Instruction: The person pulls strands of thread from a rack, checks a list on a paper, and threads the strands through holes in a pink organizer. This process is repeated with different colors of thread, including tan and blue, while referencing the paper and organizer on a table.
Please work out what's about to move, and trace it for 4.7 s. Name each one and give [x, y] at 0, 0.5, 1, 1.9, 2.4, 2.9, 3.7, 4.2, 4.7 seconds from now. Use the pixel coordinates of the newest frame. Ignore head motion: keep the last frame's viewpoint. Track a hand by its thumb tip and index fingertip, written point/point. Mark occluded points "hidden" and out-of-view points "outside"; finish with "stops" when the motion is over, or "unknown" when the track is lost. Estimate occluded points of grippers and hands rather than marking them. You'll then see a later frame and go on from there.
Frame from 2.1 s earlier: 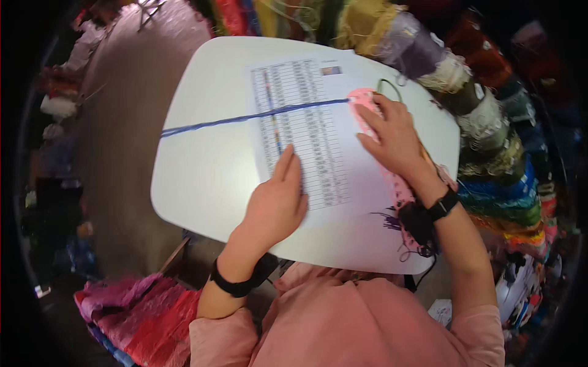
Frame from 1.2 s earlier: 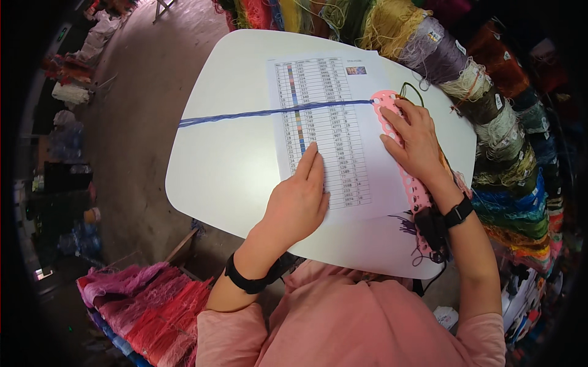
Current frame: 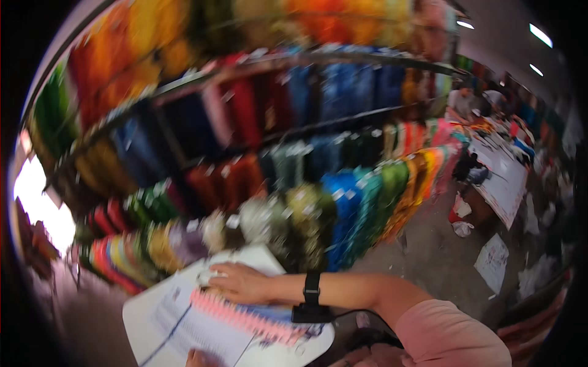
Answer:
dark blue thread strand: hidden hidden hidden hidden [390, 77] [374, 136] hidden outside hidden
left hand: [212, 362]/[202, 354] [361, 212]/[352, 208] [379, 99]/[381, 92] [367, 86]/[371, 74] [387, 76]/[384, 75] [374, 224]/[371, 226] unknown
right hand: [229, 292]/[216, 280] [384, 134]/[381, 133] [379, 71]/[381, 72] [381, 76]/[378, 78] [396, 75]/[394, 74] [414, 132]/[410, 129] unknown

